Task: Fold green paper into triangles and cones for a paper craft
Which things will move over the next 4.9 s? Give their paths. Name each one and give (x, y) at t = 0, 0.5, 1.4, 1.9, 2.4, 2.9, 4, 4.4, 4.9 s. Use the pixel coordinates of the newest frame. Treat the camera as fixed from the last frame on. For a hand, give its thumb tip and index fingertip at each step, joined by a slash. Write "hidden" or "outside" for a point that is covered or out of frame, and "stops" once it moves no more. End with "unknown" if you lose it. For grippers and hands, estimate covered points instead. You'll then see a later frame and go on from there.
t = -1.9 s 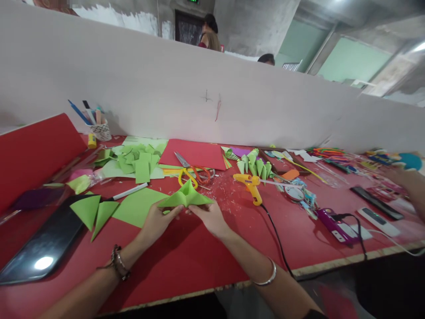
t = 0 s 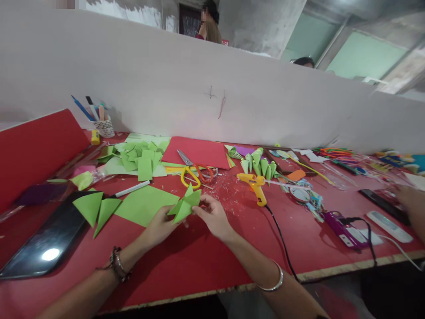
wide green paper cone: (90, 207) (90, 207) (90, 207) (90, 207) (90, 207) (90, 207) (90, 207) (86, 204) (105, 181)
left hand: (189, 217)/(189, 221) (186, 209)/(189, 207) (193, 210)/(190, 225) (190, 208)/(188, 223) (186, 210)/(193, 213) (185, 209)/(184, 222) (175, 208)/(170, 218) (95, 207)/(75, 198) (107, 176)/(103, 180)

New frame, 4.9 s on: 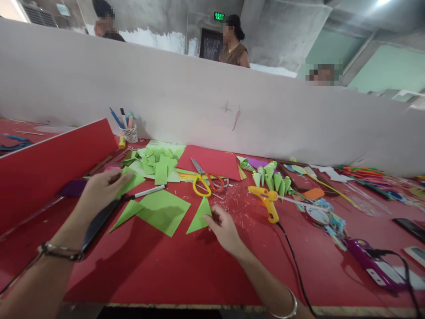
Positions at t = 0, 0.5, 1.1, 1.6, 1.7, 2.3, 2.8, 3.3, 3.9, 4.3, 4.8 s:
green folded paper triangle: (201, 217) (199, 216) (200, 214) (199, 215) (199, 215) (205, 204) (203, 206) (203, 210) (202, 215) stops
wide green paper cone: (130, 181) (153, 157) hidden hidden hidden hidden hidden hidden hidden hidden hidden
left hand: (132, 176)/(128, 180) (154, 147)/(148, 141) (163, 183)/(156, 168) (159, 173)/(153, 162) (158, 165)/(152, 156) (194, 186)/(196, 194) (204, 209)/(196, 216) (204, 209)/(196, 218) (204, 210)/(198, 221) (206, 210)/(204, 225) (206, 211)/(203, 221)
right hand: (204, 216)/(208, 220) (205, 215)/(209, 219) (205, 214)/(206, 214) (205, 214)/(205, 214) (205, 215)/(205, 215) (210, 208)/(212, 209) (208, 212)/(211, 215) (207, 212)/(210, 214) (207, 211)/(208, 217) (209, 208)/(207, 225) (207, 211)/(211, 230)

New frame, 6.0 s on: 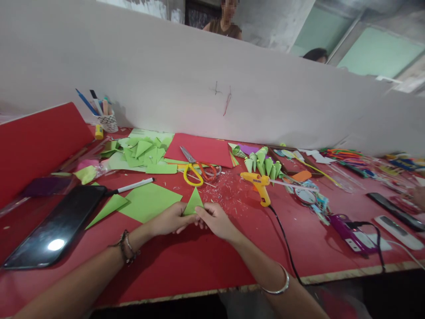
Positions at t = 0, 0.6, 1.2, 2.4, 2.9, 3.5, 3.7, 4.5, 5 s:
left hand: (201, 217)/(196, 228) (198, 205)/(193, 226) (195, 202)/(182, 212) (188, 196)/(189, 210) (195, 207)/(194, 215) (197, 205)/(193, 213) (197, 208)/(196, 210) (195, 204)/(190, 181) (197, 204)/(186, 209)
right hand: (195, 207)/(197, 222) (198, 203)/(199, 219) (198, 202)/(199, 219) (195, 211)/(193, 203) (198, 207)/(198, 205) (198, 208)/(200, 197) (200, 204)/(200, 200) (201, 201)/(201, 196) (198, 204)/(198, 205)

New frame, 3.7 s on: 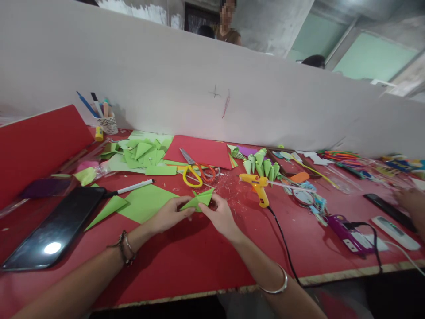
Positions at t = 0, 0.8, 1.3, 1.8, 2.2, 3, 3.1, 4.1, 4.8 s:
green folded paper triangle: (199, 201) (193, 200) (198, 208) (198, 206) (196, 203) (197, 209) (197, 209) (193, 202) (186, 208)
left hand: (196, 209)/(195, 211) (195, 205)/(189, 182) (197, 205)/(185, 210) (197, 209)/(184, 218) (195, 204)/(183, 213) (195, 202)/(189, 221) (194, 201)/(187, 223) (196, 206)/(190, 216) unknown
right hand: (199, 205)/(199, 202) (200, 202)/(201, 198) (198, 205)/(197, 206) (199, 202)/(206, 212) (199, 201)/(199, 213) (198, 202)/(201, 217) (199, 202)/(202, 217) (202, 214)/(198, 209) (192, 222)/(187, 211)

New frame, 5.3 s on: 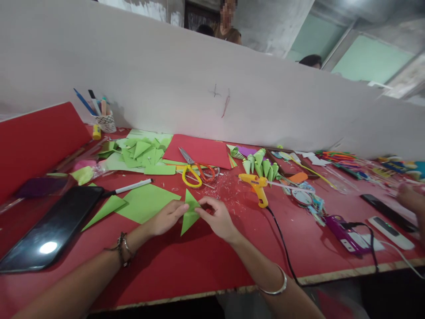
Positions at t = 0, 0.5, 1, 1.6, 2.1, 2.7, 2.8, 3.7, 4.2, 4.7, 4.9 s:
green folded paper triangle: (190, 211) (189, 205) (190, 201) (192, 204) (191, 201) (190, 204) (187, 207) (197, 210) (196, 208) (193, 204) (193, 206)
left hand: (190, 206)/(185, 218) (191, 199)/(186, 210) (190, 205)/(192, 217) (190, 208)/(194, 223) (196, 208)/(192, 220) (194, 205)/(190, 210) (193, 204)/(192, 201) (196, 209)/(192, 217) (195, 206)/(189, 217) (192, 202)/(187, 215) (191, 203)/(186, 215)
right hand: (195, 209)/(196, 210) (201, 206)/(197, 204) (200, 205)/(198, 207) (201, 204)/(201, 204) (199, 205)/(199, 201) (196, 208)/(196, 213) (194, 211)/(194, 215) (198, 203)/(201, 216) (197, 204)/(201, 219) (196, 207)/(202, 221) (197, 210)/(203, 225)

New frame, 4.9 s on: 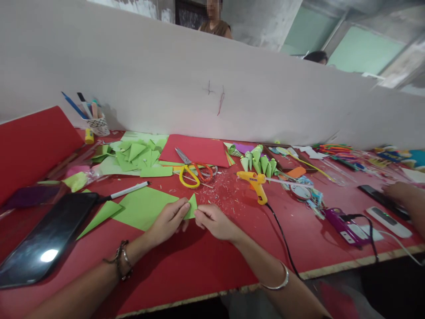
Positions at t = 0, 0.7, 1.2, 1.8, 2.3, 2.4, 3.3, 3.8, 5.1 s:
green folded paper triangle: (191, 207) (185, 228) (185, 228) (199, 211) (201, 214) (201, 213) (197, 213) (194, 210) (184, 222)
left hand: (189, 205)/(185, 217) (191, 209)/(177, 223) (190, 208)/(179, 225) (199, 212)/(199, 220) (200, 214)/(191, 224) (200, 212)/(191, 222) (193, 212)/(187, 216) (189, 204)/(183, 222) (191, 204)/(181, 217)
right hand: (195, 212)/(202, 226) (191, 215)/(196, 226) (189, 223)/(200, 233) (201, 214)/(213, 221) (203, 206)/(213, 215) (204, 204)/(213, 214) (197, 206)/(196, 205) (194, 210)/(194, 214) (187, 220)/(200, 235)

